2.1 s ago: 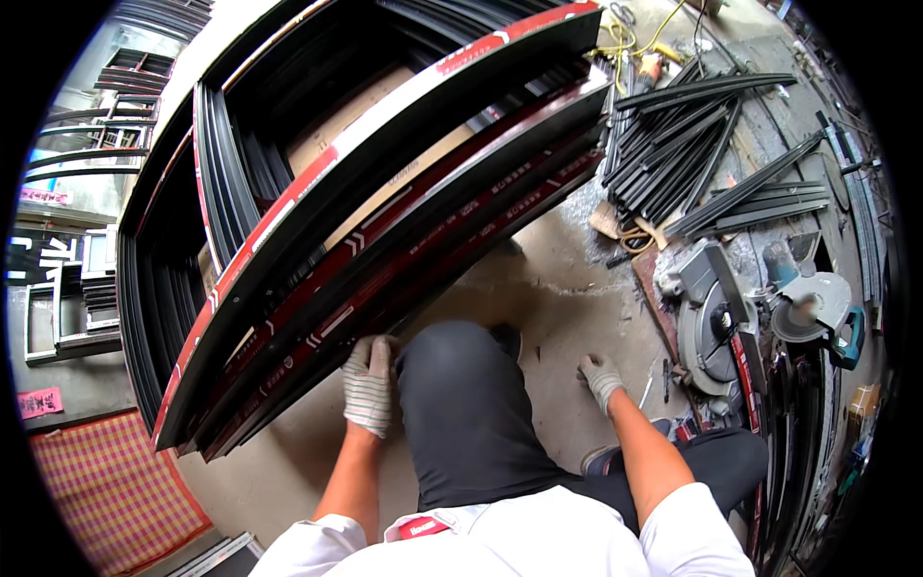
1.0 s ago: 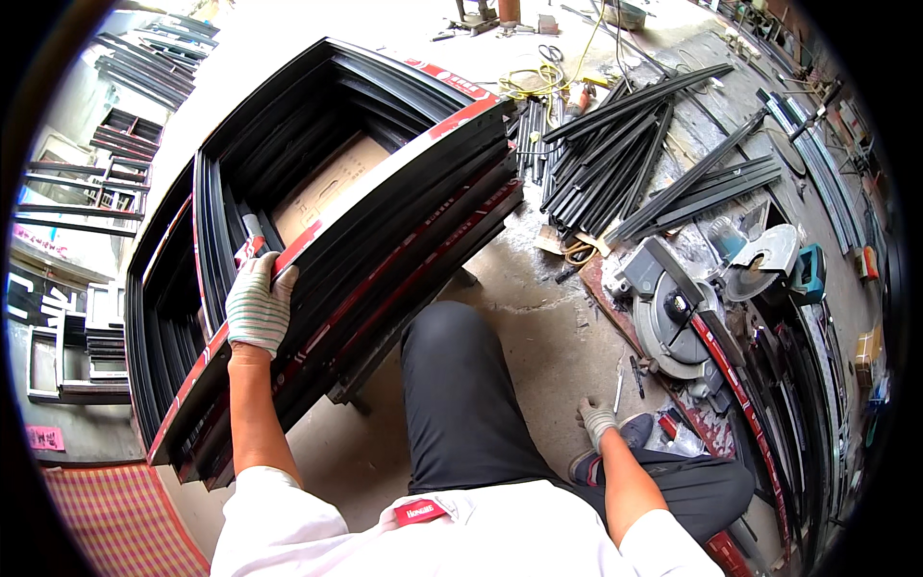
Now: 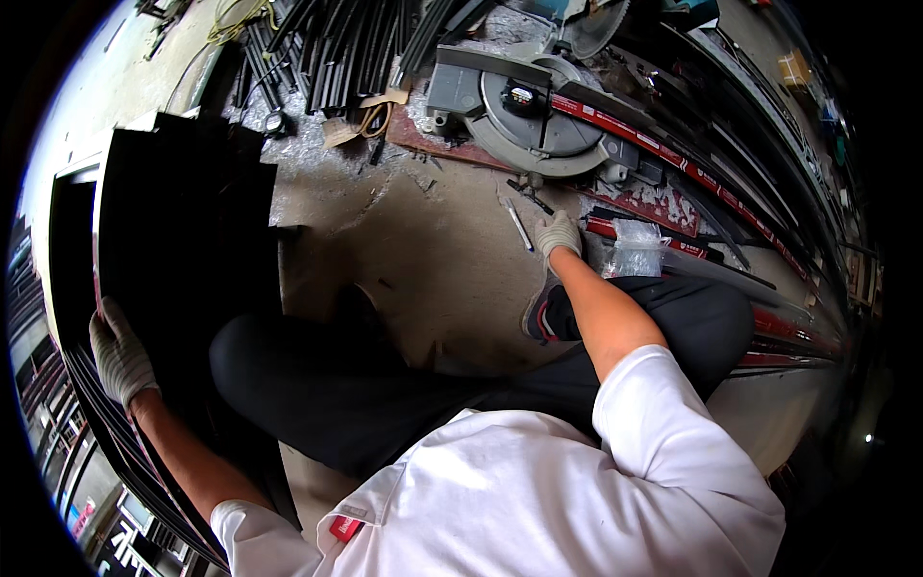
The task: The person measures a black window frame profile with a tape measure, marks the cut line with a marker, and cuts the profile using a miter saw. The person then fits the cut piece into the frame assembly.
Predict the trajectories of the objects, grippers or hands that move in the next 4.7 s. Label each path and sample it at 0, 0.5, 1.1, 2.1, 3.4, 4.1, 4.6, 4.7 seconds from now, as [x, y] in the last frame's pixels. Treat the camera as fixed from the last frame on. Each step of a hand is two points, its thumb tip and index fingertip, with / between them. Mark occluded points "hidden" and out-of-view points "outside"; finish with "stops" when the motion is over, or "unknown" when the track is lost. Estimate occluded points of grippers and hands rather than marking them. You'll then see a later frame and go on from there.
black tape measure with green blade: [522, 100] [524, 97] [482, 146] [473, 221] [165, 424] [164, 416] [164, 453] [166, 455]
black window frame with crossbar and red film: [89, 372] [88, 369] [92, 395] [118, 430] [129, 434] stops
left hand: [109, 299]/[98, 307] [110, 300]/[99, 318] [109, 303]/[94, 321] [147, 344]/[146, 358] [156, 380]/[147, 377] [153, 387]/[134, 382] [195, 427]/[164, 417] [200, 426]/[166, 422]
right hand: [540, 219]/[556, 218] [516, 114]/[545, 91] [467, 157]/[491, 136] [479, 170]/[467, 186] [185, 396]/[167, 363] [191, 405]/[172, 365] [222, 437]/[169, 405] [227, 440]/[166, 412]

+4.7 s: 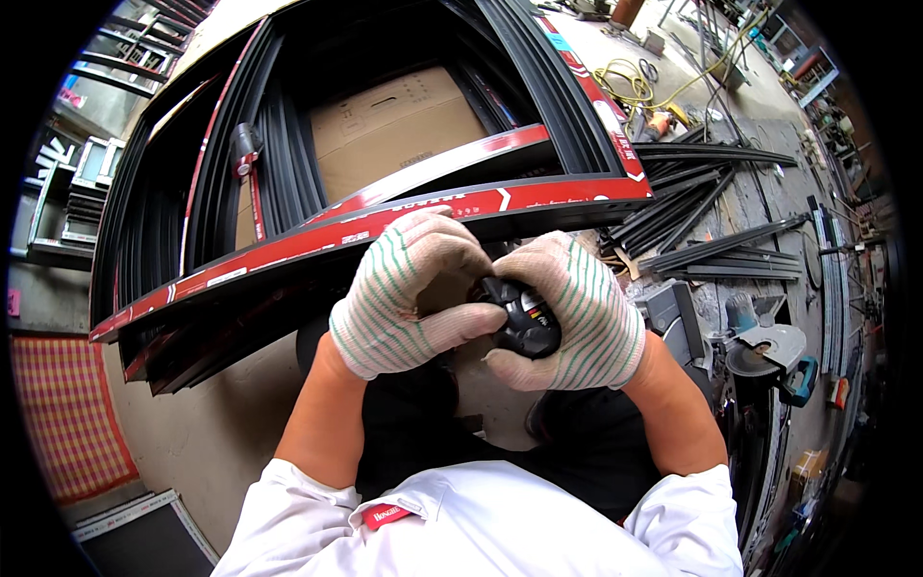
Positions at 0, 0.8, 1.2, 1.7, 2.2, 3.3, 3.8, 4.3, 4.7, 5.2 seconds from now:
black tape measure with green blade: [522, 317] [634, 230] [715, 193] [668, 188] [645, 187] [675, 175] [676, 179] [671, 175] [666, 175] [658, 171]
left hand: [499, 321]/[483, 274] [378, 269]/[357, 266] [210, 197]/[219, 194] [390, 170]/[384, 134] [371, 185]/[369, 184] [322, 194]/[324, 193] [309, 194]/[305, 193] [297, 194]/[296, 194] [296, 195]/[294, 197] [287, 198]/[287, 199]
right hand: [498, 357]/[503, 276] [632, 238]/[614, 180] [698, 192]/[695, 175] [669, 184]/[662, 165] [652, 181]/[643, 162] [670, 178]/[665, 159] [659, 173]/[656, 157] stops

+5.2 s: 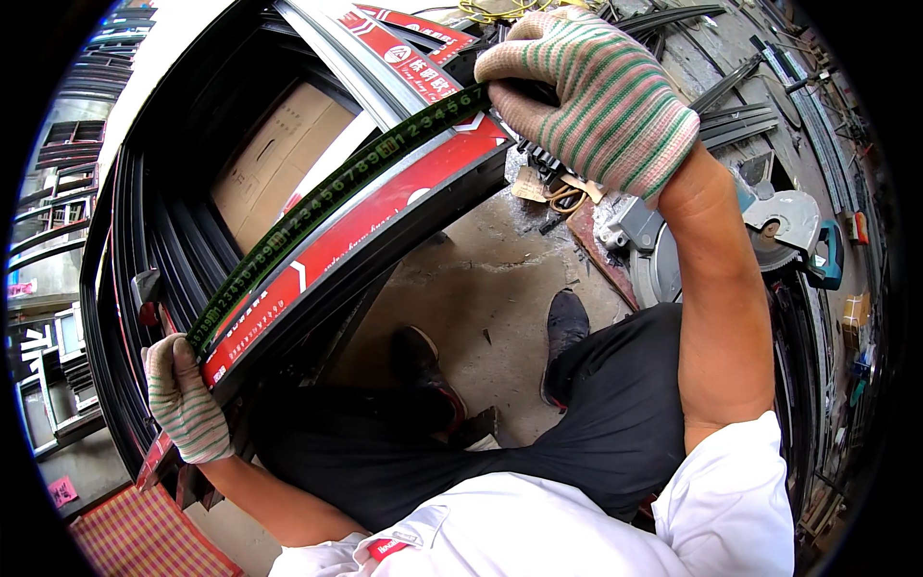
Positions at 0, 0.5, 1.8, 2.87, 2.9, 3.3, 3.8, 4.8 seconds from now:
black tape measure with green blade: [526, 91] [533, 94] [528, 98] [579, 85] [575, 83] [595, 82] [590, 96] [603, 106]
black window frame with crossbar and red film: [123, 267] [123, 267] [130, 269] [122, 279] [122, 282] [127, 282] [123, 287] [107, 294]
left hand: [182, 342]/[185, 339] [185, 340]/[187, 335] [187, 337]/[191, 341] [218, 315]/[224, 321] [223, 311]/[231, 320] [228, 304]/[244, 324] [179, 344]/[197, 365] [356, 262]/[304, 263]
right hand: [506, 92]/[498, 77] [511, 91]/[503, 76] [516, 94]/[500, 75] [551, 80]/[546, 68] [549, 80]/[544, 70] [573, 81]/[567, 69] [571, 94]/[564, 80] [583, 104]/[578, 94]

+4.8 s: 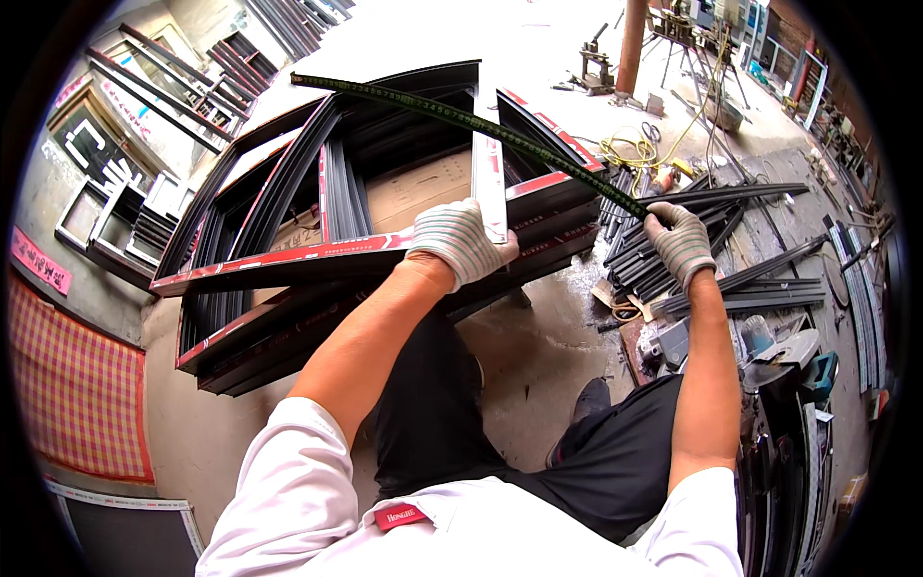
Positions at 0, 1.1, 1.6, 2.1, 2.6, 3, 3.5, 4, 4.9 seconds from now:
black tape measure with green blade: [660, 222] [657, 224] [660, 230] [660, 231] [645, 233] [619, 205] [558, 150] [542, 141] [540, 142]
black window frame with crossbar and red film: [286, 170] [245, 184] [247, 184] [253, 194] [260, 184] stops
left hand: [508, 237]/[474, 227] [277, 409]/[259, 387] [350, 276]/[327, 271] [346, 349]/[326, 340] [361, 268]/[359, 281] [426, 134]/[443, 153] [436, 115]/[444, 123] [428, 112]/[436, 121] [426, 114]/[431, 120]
right hand: [649, 217]/[649, 213] [645, 221]/[646, 216] [648, 225]/[649, 222] [648, 224]/[651, 220] [632, 228]/[633, 225] [607, 200]/[613, 197] [550, 146]/[560, 147] [527, 137]/[543, 135] [526, 135]/[535, 138]

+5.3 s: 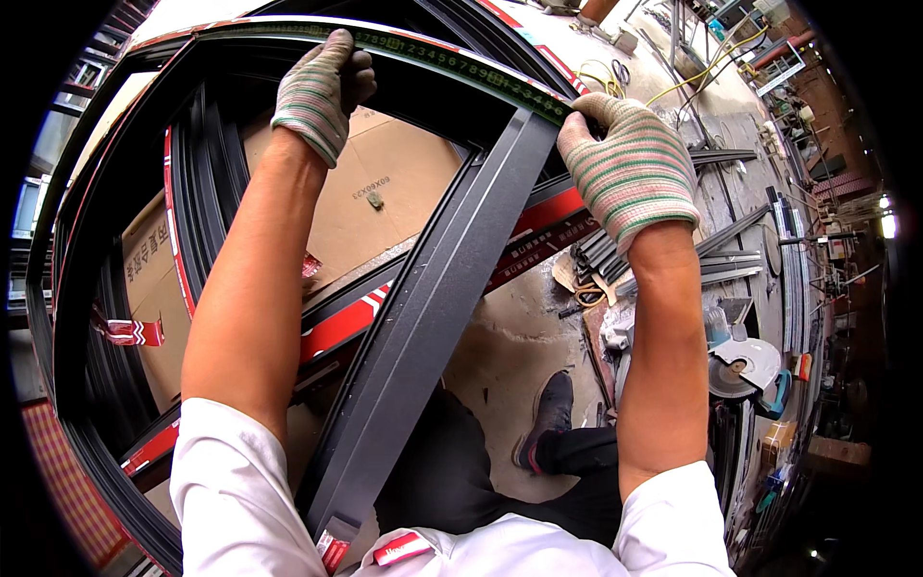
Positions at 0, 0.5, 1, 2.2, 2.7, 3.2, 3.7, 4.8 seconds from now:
black tape measure with green blade: [590, 125] [588, 125] [587, 125] [635, 199] [680, 410] [665, 442] [675, 469] [688, 469]
black window frame with crossbar and red film: [98, 173] [98, 173] [98, 173] [98, 173] [107, 172] [170, 112] [182, 136] [515, 173]
left hand: [345, 32]/[353, 41] [347, 28]/[347, 42] [346, 29]/[348, 43] [372, 26]/[385, 40] [609, 264]/[602, 250] [515, 252]/[504, 241] [535, 289]/[527, 281] [704, 378]/[713, 371]
right hand: [576, 115]/[572, 117] [576, 112]/[574, 115] [576, 111]/[574, 114] [632, 187]/[621, 191] [679, 404]/[672, 391] [666, 436]/[659, 425] [677, 463]/[673, 451] [686, 465]/[682, 456]

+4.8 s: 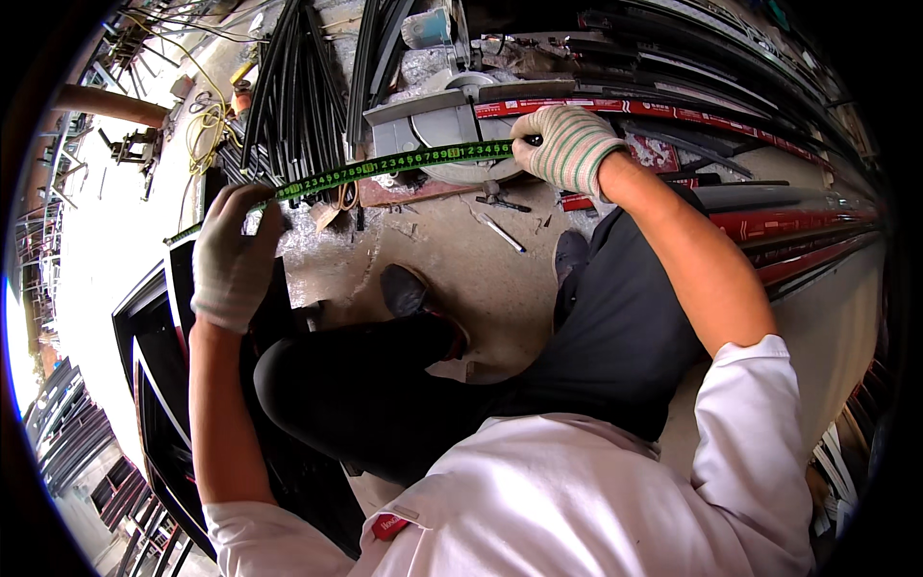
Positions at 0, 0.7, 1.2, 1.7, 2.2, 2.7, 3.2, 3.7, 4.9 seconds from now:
black tape measure with green blade: [532, 144] [562, 166] [568, 158] [539, 186] [533, 240] [514, 234] [519, 238] [519, 238] hidden
left hand: [275, 206]/[272, 188] [404, 185]/[399, 189] [396, 173]/[396, 171] [503, 281]/[494, 252] [469, 251]/[456, 229] [460, 245]/[448, 229] [506, 203]/[514, 190] [574, 213]/[579, 204] [550, 233]/[548, 225]
right hand: [523, 147]/[516, 145] [551, 162]/[549, 162] [560, 160]/[559, 160] [539, 194]/[540, 194] [523, 243]/[529, 241] [508, 233]/[517, 226] [511, 187]/[511, 187] [694, 176]/[688, 188] [609, 369]/[615, 376]

